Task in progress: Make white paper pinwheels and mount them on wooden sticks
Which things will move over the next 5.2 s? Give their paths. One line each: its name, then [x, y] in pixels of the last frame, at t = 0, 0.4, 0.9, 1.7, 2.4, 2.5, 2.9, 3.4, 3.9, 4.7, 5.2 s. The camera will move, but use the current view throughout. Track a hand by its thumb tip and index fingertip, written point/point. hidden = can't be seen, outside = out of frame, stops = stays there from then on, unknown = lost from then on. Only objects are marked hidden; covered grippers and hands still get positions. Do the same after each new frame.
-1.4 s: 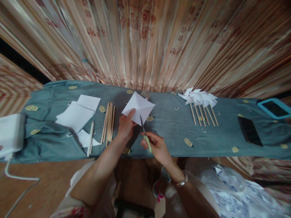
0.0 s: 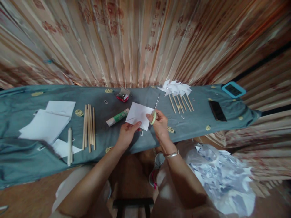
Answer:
white paper square with diagonal creases: [140, 116] [125, 112] [121, 109] [123, 109] [122, 109] [122, 109] [122, 109] [124, 110] [126, 111] stops
green-handled scissors: [155, 111] [145, 120] [135, 135] [135, 133] stops
left hand: [142, 122]/[139, 125] [129, 115]/[125, 116] [124, 112]/[120, 113] [125, 112]/[123, 114] [125, 113]/[122, 113] [125, 113]/[122, 113] [124, 114]/[122, 113] [127, 116]/[124, 116] [128, 116]/[125, 117] stops
right hand: [146, 114]/[150, 112] [141, 124]/[141, 122] [133, 143]/[131, 139] [132, 141]/[131, 137] [131, 142]/[131, 138] [131, 143]/[131, 138] [132, 142]/[132, 138] stops

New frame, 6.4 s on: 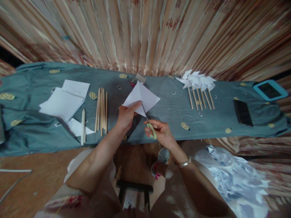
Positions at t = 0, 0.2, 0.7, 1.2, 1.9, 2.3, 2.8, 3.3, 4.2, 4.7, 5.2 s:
white paper square with diagonal creases: [141, 99] [139, 97] [147, 107] [155, 115] [162, 104] [159, 100] [145, 101] [136, 95] [138, 98] stops
green-handled scissors: [148, 122] [148, 123] [171, 108] [174, 102] [185, 97] [182, 97] [168, 100] [151, 122] stops
left hand: [144, 103]/[139, 102] [141, 100]/[138, 100] [148, 109]/[145, 106] [154, 118]/[151, 116] [146, 111]/[145, 112] [153, 111]/[152, 107] [143, 100]/[142, 98] [133, 93]/[137, 92] [134, 96]/[138, 94] stops
right hand: [143, 132]/[144, 125] [143, 132]/[143, 128] [169, 109]/[164, 107] [163, 106]/[168, 102] [173, 99]/[178, 97] [172, 97]/[174, 97] [162, 100]/[161, 102] [148, 131]/[145, 128] [148, 128]/[143, 128] [147, 128]/[144, 128] [145, 129]/[144, 128]

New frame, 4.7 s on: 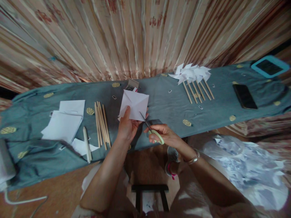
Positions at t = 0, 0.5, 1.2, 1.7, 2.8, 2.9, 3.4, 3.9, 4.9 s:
white paper square with diagonal creases: [134, 105] [134, 105] [136, 107] [137, 108] [136, 107] [134, 106] [138, 111] [154, 123] [137, 107]
green-handled scissors: [150, 129] [149, 129] [150, 128] [150, 128] [150, 129] [150, 130] [168, 118] [171, 114] [161, 119]
left hand: [130, 105]/[133, 101] [129, 106]/[133, 101] [132, 107]/[136, 103] [134, 107]/[137, 104] [132, 108]/[136, 104] [130, 107]/[133, 103] [135, 111]/[136, 108] [149, 116]/[151, 117] [135, 109]/[138, 106]
right hand: [148, 136]/[146, 135] [147, 138]/[146, 135] [146, 137]/[146, 135] [147, 137]/[147, 134] [146, 139]/[147, 135] [146, 141]/[147, 136] [164, 123]/[162, 121] [163, 124]/[165, 117] [158, 122]/[154, 122]

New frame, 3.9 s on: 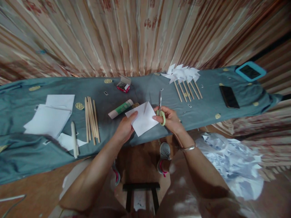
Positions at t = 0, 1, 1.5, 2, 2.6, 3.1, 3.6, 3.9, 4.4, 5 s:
white paper square with diagonal creases: [143, 119] [127, 103] [126, 103] [127, 105] stops
green-handled scissors: [160, 110] [150, 115] [143, 126] stops
left hand: [139, 112]/[141, 113] [125, 104]/[128, 102] [124, 103]/[129, 101] [126, 104]/[130, 104] [125, 104]/[129, 103] [124, 106]/[127, 101] [126, 107]/[130, 102] stops
right hand: [152, 119]/[155, 113] [146, 117]/[144, 118] [141, 134]/[141, 132] [139, 134]/[141, 133] [139, 136]/[140, 133] [139, 136]/[140, 132] stops

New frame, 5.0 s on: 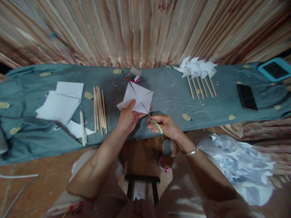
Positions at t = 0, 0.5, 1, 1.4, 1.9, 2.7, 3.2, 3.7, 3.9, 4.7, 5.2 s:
white paper square with diagonal creases: [137, 97] [139, 98] [141, 100] [142, 98] [147, 105] [146, 111] [148, 110] [148, 111] [148, 111] [147, 110] [146, 110]
green-handled scissors: [151, 119] [153, 120] [158, 124] [169, 132] [174, 110] [174, 108] stops
left hand: [136, 100]/[140, 95] [137, 101]/[140, 95] [140, 102]/[144, 96] [139, 99]/[141, 94] [146, 107]/[152, 104] [167, 98]/[172, 96] [141, 111]/[146, 111] [146, 114]/[149, 112] [146, 115]/[148, 112] [140, 120]/[142, 120] [129, 110]/[130, 108]
right hand: [145, 129]/[148, 125] [146, 130]/[150, 127] [152, 134]/[153, 129] [165, 141]/[166, 136] [174, 112]/[176, 107] [170, 103]/[164, 103] [149, 105]/[145, 105] [150, 108]/[146, 105] stops

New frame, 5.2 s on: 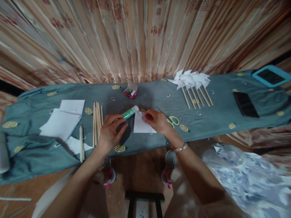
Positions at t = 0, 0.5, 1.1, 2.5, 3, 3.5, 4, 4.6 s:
white paper square with diagonal creases: [144, 123] [144, 122] [147, 129] [147, 122] [146, 122] stops
green and white glue stick: [129, 113] [128, 112] [142, 115] [156, 107] [153, 107] [152, 107] [150, 107] [147, 110]
white glue stick cap: [118, 119] [118, 119] [133, 129] [123, 124] stops
left hand: [126, 124]/[127, 122] [124, 118]/[123, 114] [138, 123]/[140, 125] [150, 140]/[151, 127] stops
right hand: [145, 119]/[144, 119] [145, 118]/[144, 118] [138, 121]/[135, 117] [146, 114]/[153, 116] [145, 115]/[153, 117] [143, 115]/[150, 116] [141, 116]/[148, 115] [140, 119]/[146, 117]

